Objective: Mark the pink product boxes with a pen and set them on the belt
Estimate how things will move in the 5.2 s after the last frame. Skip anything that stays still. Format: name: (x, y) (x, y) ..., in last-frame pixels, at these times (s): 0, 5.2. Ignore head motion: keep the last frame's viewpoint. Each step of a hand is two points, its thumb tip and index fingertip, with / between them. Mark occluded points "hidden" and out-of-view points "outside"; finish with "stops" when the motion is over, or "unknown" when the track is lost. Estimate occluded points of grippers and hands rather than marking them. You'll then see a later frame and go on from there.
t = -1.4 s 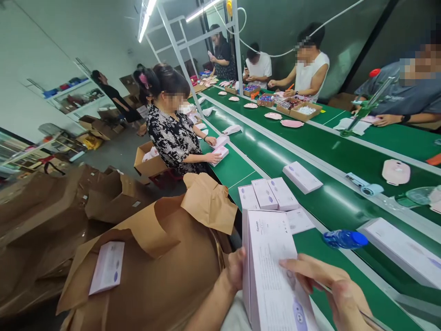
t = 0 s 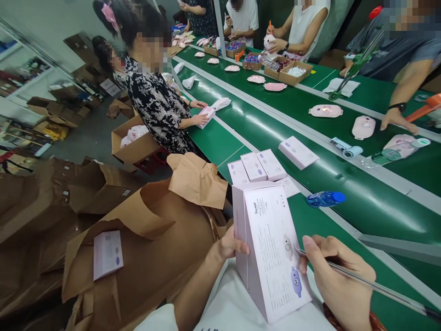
pink product boxes: (270, 250) (249, 211)
left hand: (249, 256)/(259, 238) (246, 225)/(239, 213)

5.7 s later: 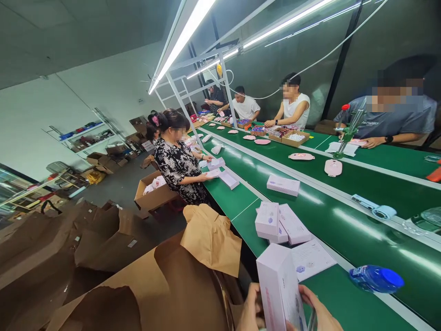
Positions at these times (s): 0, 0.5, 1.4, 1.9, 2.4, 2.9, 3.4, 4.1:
pink product boxes: (281, 289) (279, 296) (295, 305) (283, 307) outside outside outside outside
clear ballpoint pen: hidden (319, 330) outside outside outside outside outside outside
left hand: outside/(270, 289) outside/(272, 272) (272, 309)/(274, 277) (256, 295)/(280, 293) outside outside outside outside

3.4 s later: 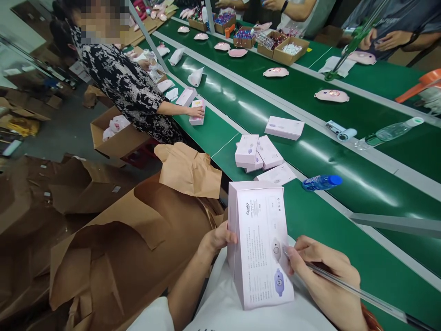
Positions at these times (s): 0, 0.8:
right hand: (286, 251)/(301, 276) (281, 246)/(293, 271)

